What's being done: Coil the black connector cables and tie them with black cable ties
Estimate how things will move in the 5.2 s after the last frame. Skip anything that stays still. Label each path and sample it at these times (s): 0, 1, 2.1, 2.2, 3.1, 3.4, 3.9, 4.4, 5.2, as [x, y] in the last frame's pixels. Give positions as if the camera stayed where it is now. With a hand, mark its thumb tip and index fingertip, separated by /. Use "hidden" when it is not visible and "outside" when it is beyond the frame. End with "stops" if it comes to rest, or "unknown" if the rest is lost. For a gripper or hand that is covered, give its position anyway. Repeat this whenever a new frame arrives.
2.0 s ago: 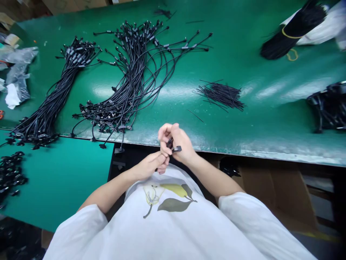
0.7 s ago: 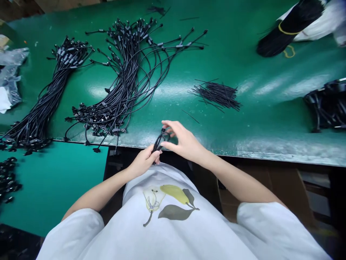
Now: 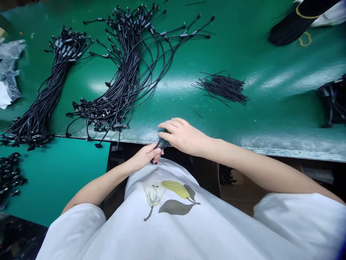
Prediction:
black connector cable: [161, 145] [163, 150] [164, 144] [164, 145] [168, 126] [171, 125] [168, 125] [153, 148] [151, 113]
black cable tie: [195, 111] [195, 111] [195, 111] [195, 111] [196, 109] [191, 121] [163, 131] [158, 126] [150, 118]
left hand: [163, 149]/[162, 153] [169, 145]/[166, 156] [168, 148]/[169, 147] [171, 150]/[171, 151] [165, 131]/[168, 134] [168, 131]/[169, 125] [163, 132]/[167, 124] [162, 139]/[159, 145] [146, 112]/[157, 108]
right hand: [169, 140]/[161, 139] [170, 144]/[169, 145] [171, 140]/[174, 141] [170, 142]/[174, 143] [203, 113]/[203, 114] [189, 123]/[191, 124] [167, 138]/[165, 138] [159, 142]/[162, 140] [150, 120]/[153, 125]

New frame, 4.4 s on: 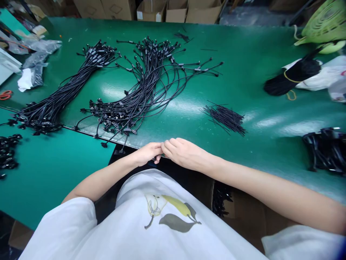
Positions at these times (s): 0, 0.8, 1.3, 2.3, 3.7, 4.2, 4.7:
black connector cable: [160, 156] [164, 124] [155, 140] [163, 138] [184, 132] [283, 131] hidden
black cable tie: [168, 137] [162, 129] [157, 139] [166, 142] hidden hidden hidden
left hand: [171, 149]/[166, 154] [160, 123]/[169, 121] [151, 125]/[167, 138] [165, 140]/[167, 132] [185, 131]/[183, 143] [190, 152]/[187, 150] [172, 147]/[173, 145]
right hand: [168, 151]/[170, 150] [163, 130]/[163, 135] [161, 141]/[161, 146] [171, 142]/[172, 152] [197, 134]/[192, 128] [288, 138]/[273, 141] unknown

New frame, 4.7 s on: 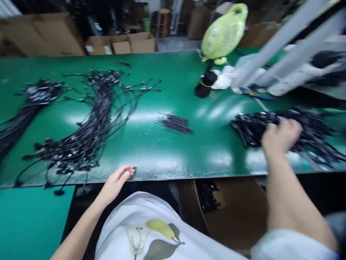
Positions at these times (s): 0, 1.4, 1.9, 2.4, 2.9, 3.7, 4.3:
black connector cable: hidden [34, 101] [94, 155] [83, 146] [102, 174] [116, 169] [116, 179]
left hand: [128, 171]/[131, 168] outside/[19, 171] [84, 182]/[96, 176] [19, 171]/[35, 161] [100, 181]/[108, 183] [118, 176]/[119, 184] [117, 182]/[121, 188]

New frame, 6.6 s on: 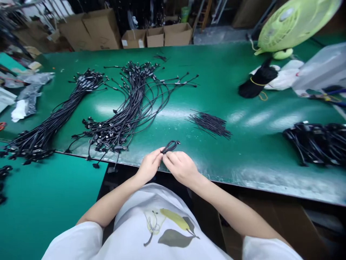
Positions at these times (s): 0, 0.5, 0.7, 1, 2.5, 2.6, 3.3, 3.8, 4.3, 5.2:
black connector cable: [168, 149] [154, 158] [154, 150] [142, 142] [163, 148] [164, 148] outside hidden hidden hidden
black cable tie: [163, 153] [152, 149] [148, 148] [142, 146] [167, 153] hidden hidden hidden hidden hidden
left hand: [162, 154]/[167, 150] [156, 158]/[159, 152] [153, 164]/[155, 159] [138, 140]/[148, 144] [172, 151]/[171, 147] [171, 147]/[172, 152] [174, 162]/[173, 159] [146, 157]/[149, 153] [75, 145]/[74, 141] [50, 179]/[55, 181]
right hand: [167, 162]/[163, 160] [162, 164]/[154, 163] [156, 158]/[155, 162] [145, 147]/[144, 148] [173, 166]/[172, 161] [173, 165]/[171, 151] outside [212, 151]/[207, 147] [185, 156]/[182, 153] [154, 81]/[158, 98]

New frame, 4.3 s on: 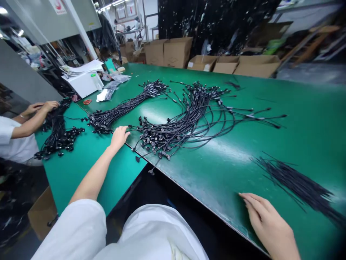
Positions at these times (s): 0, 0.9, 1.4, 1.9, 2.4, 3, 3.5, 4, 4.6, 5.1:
black connector cable: hidden [172, 128] [158, 156] [149, 173] [181, 221] [178, 182] [175, 190] [172, 177] [193, 203] [198, 213]
left hand: [130, 132]/[130, 128] [118, 150]/[117, 153] unknown
right hand: [248, 204]/[240, 196] [283, 106]/[263, 124] unknown

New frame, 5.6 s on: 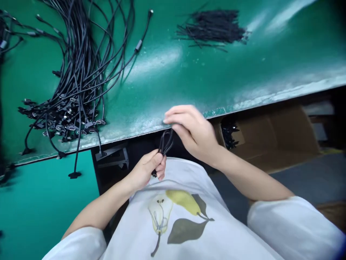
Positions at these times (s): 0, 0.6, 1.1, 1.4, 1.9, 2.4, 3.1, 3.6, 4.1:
black connector cable: [164, 147] [158, 159] [150, 135] [149, 134] [150, 130] [155, 133] [151, 134] [150, 128] [139, 136]
black cable tie: hidden hidden hidden [237, 23] [178, 101] hidden hidden [152, 133] [139, 136]
left hand: [165, 152]/[162, 164] [163, 148]/[161, 162] [149, 138]/[153, 147] [148, 138]/[152, 148] [150, 137]/[156, 132] [152, 144]/[161, 137] [151, 145]/[160, 135] [150, 149]/[164, 152] [136, 139]/[141, 128]
right hand: [170, 131]/[165, 135] [162, 155]/[169, 149] [245, 24]/[237, 29] [247, 20]/[239, 28] [182, 98]/[180, 101] [153, 150]/[149, 149] [150, 146]/[158, 148] [148, 126]/[157, 135] [143, 134]/[147, 138]

